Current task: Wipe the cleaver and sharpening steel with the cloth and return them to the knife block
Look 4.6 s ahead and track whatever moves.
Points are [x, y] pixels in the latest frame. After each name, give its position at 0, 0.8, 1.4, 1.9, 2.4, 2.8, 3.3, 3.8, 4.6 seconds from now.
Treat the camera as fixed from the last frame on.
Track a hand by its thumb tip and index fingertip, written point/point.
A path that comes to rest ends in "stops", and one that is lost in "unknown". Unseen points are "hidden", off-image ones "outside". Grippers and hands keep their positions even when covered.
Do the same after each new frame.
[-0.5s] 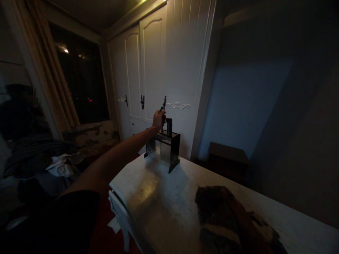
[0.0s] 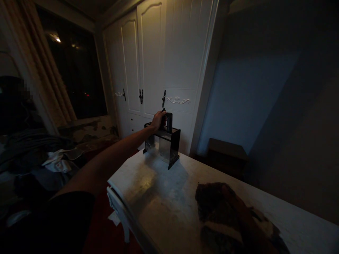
grey and white patterned cloth: [230, 220] [233, 222] [231, 229] [238, 228] [239, 245] [240, 237] outside outside hidden
left hand: [165, 112]/[165, 115] [163, 112]/[164, 115] [176, 153]/[178, 150] [221, 202]/[214, 182] [223, 213]/[222, 198] [218, 204]/[224, 205] [214, 201]/[212, 207] [214, 205]/[214, 207] [203, 189]/[205, 193]
right hand: [221, 188]/[217, 192] [222, 187]/[216, 192] [226, 187]/[218, 189] [229, 187]/[222, 185] [222, 202]/[219, 193] [219, 237]/[219, 204] [301, 251]/[291, 238] outside outside/[249, 234]

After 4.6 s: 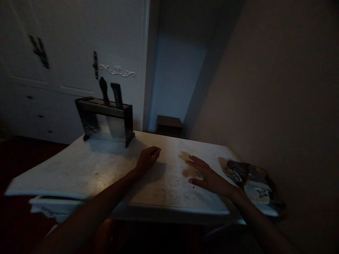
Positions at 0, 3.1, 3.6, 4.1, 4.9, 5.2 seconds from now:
black-handled sharpening steel: [104, 90] [232, 113] [239, 116] [246, 117] [242, 117] [242, 117]
black and steel knife block: [106, 122] [221, 137] [227, 139] [233, 140] [227, 138] [227, 138]
left hand: [159, 150]/[161, 153] [209, 136]/[203, 130] unknown
right hand: [190, 180]/[186, 162] [233, 139]/[229, 134] [242, 140]/[239, 134] [245, 145]/[245, 143] [162, 147]/[171, 152] [156, 152]/[164, 158]

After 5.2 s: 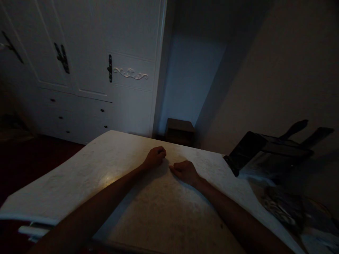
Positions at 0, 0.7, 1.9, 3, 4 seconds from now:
left hand: [164, 154]/[165, 156] [172, 165]/[175, 165] [175, 164]/[173, 166] [173, 165]/[173, 167] [159, 151]/[158, 156]
right hand: [170, 167]/[180, 174] [171, 169]/[173, 174] [173, 167]/[173, 167] [172, 168]/[174, 169] [169, 169]/[173, 172]

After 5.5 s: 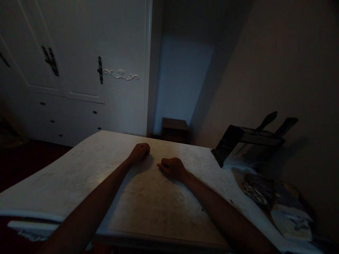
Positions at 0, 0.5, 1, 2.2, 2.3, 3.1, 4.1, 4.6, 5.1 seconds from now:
right hand: [159, 165]/[162, 168] [159, 165]/[163, 168] [159, 165]/[163, 168] [159, 166]/[163, 169] [159, 166]/[163, 169] [159, 167]/[163, 169] [166, 164]/[173, 169] [164, 171]/[168, 173] [163, 175]/[167, 176]

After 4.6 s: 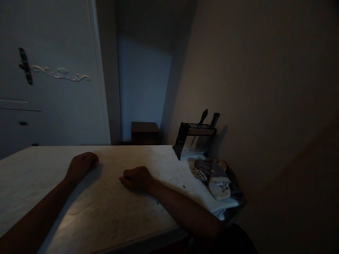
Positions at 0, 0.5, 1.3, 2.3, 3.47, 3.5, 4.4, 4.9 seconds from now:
left hand: [96, 157]/[97, 160] [94, 157]/[96, 159] [94, 156]/[96, 159] [100, 158]/[104, 162] [100, 158]/[102, 161] stops
right hand: [120, 179]/[126, 180] [118, 184]/[124, 183] [118, 184]/[126, 186] [123, 171]/[133, 176] [126, 176]/[133, 178] [127, 176]/[133, 178] [126, 179]/[132, 180] [126, 179]/[131, 181]

